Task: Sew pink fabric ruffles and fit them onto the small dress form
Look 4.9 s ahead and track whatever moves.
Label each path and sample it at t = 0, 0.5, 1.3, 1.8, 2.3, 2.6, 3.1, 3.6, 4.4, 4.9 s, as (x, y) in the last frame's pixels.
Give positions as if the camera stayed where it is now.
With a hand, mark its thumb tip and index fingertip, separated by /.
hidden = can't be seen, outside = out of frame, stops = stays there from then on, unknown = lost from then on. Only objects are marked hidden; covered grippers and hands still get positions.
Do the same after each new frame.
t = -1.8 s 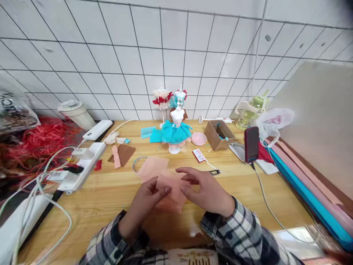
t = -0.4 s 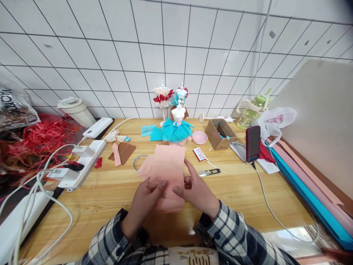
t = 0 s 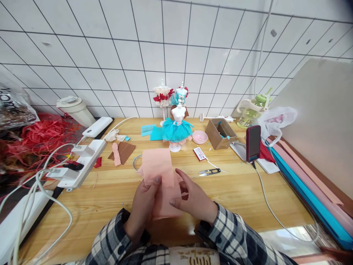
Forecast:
pink fabric sheet: (161, 181) (169, 188) (157, 194) (161, 196) (162, 194) (161, 193) (162, 193) (162, 195) (164, 196) (164, 198)
small black thread snips: (210, 172) (210, 172) (208, 179) (188, 197) (187, 195) (191, 190) (187, 192) (183, 195) (181, 197) (179, 198)
left hand: (162, 176)/(165, 173) (165, 180)/(167, 176) (155, 177)/(154, 173) (158, 182)/(158, 172) (159, 182)/(159, 175) (158, 181)/(157, 175) (158, 181)/(158, 174) (158, 183)/(157, 170) (160, 184)/(159, 173) (162, 185)/(161, 178)
right hand: (170, 202)/(175, 170) (176, 183)/(182, 165) (209, 181)/(209, 183) (186, 182)/(187, 200) (185, 181)/(187, 198) (189, 178)/(190, 194) (185, 179)/(187, 195) (179, 184)/(183, 196) (178, 186)/(182, 197) (175, 188)/(181, 198)

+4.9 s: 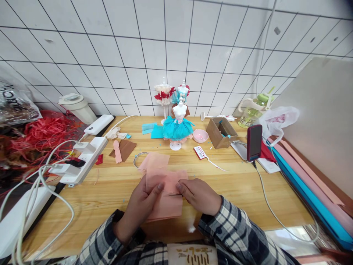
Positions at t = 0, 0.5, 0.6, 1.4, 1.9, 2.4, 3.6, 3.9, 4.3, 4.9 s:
pink fabric sheet: (165, 194) (165, 193) (165, 193) (166, 190) (166, 187) (166, 186) (154, 161) (161, 155) (157, 157) (154, 158)
small black thread snips: (179, 194) (177, 194) (177, 193) (176, 192) (175, 193) (176, 193) (168, 166) stops
left hand: (163, 182)/(162, 176) (164, 182)/(162, 173) (164, 182)/(162, 174) (169, 193)/(163, 173) (171, 194)/(164, 177) (170, 192)/(163, 175) (160, 163)/(164, 158) (163, 157)/(164, 155) (162, 162)/(163, 154) (160, 162)/(160, 151)
right hand: (176, 185)/(182, 196) (174, 185)/(180, 196) (174, 185)/(179, 195) (175, 185)/(178, 193) (174, 185)/(178, 194) (174, 185)/(177, 194) (167, 165)/(167, 164) (169, 163)/(166, 171) (169, 165)/(165, 172) (168, 165)/(167, 174)

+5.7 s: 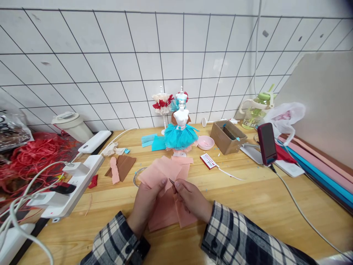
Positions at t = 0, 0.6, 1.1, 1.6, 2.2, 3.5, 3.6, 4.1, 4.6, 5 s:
pink fabric sheet: (159, 174) (159, 176) (157, 180) (159, 188) (163, 183) (168, 181) (167, 179) (166, 177) (166, 175) (165, 173)
left hand: (167, 177)/(167, 170) (168, 180)/(165, 171) (141, 167)/(158, 172) (158, 178)/(158, 170) (166, 185)/(162, 167) (170, 180)/(162, 160) (167, 179)/(159, 159) (164, 177)/(159, 159) (162, 176)/(158, 160) (161, 176)/(157, 161)
right hand: (175, 181)/(175, 193) (173, 182)/(177, 194) (174, 182)/(177, 193) (174, 183)/(175, 198) (174, 183)/(177, 202) (176, 179)/(178, 191) (175, 179)/(178, 193) (173, 182)/(176, 195) (172, 181)/(173, 193) (172, 179)/(174, 191)

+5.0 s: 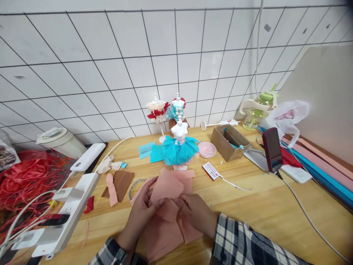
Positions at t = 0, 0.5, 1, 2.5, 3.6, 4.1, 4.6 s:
pink fabric sheet: (167, 191) (163, 203) (160, 200) (169, 205) stops
small black thread snips: (179, 202) (177, 201) (186, 202) (184, 203) (181, 206) stops
smaller pink fabric piece: (190, 230) (189, 221) (183, 203) (187, 193) (189, 196) stops
left hand: (163, 198)/(157, 178) (161, 200)/(163, 192) (158, 201)/(154, 186) (169, 212)/(169, 192) (173, 208)/(165, 185) (174, 207)/(163, 183) (172, 207)/(160, 181)
right hand: (175, 198)/(178, 210) (179, 202)/(180, 209) (189, 200)/(183, 212) (184, 196)/(188, 210) (181, 200)/(186, 212) stops

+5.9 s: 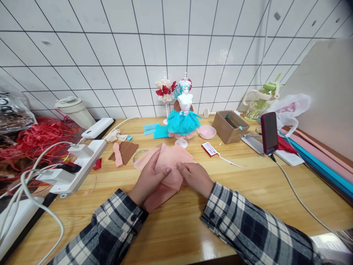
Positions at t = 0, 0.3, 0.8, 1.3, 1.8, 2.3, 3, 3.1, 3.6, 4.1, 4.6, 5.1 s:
left hand: (171, 166)/(162, 146) (172, 167)/(163, 147) (173, 168)/(163, 148) (174, 170)/(166, 148) (173, 168)/(163, 146) (175, 170)/(166, 148) (172, 168)/(164, 149) (173, 169)/(165, 149) (176, 172)/(166, 151) stops
right hand: (178, 163)/(180, 178) (176, 164)/(180, 178) (175, 165)/(179, 178) (176, 164)/(177, 177) (178, 164)/(180, 179) (175, 165)/(178, 179) (175, 166)/(177, 178) (175, 166)/(176, 178) (174, 167)/(175, 178) stops

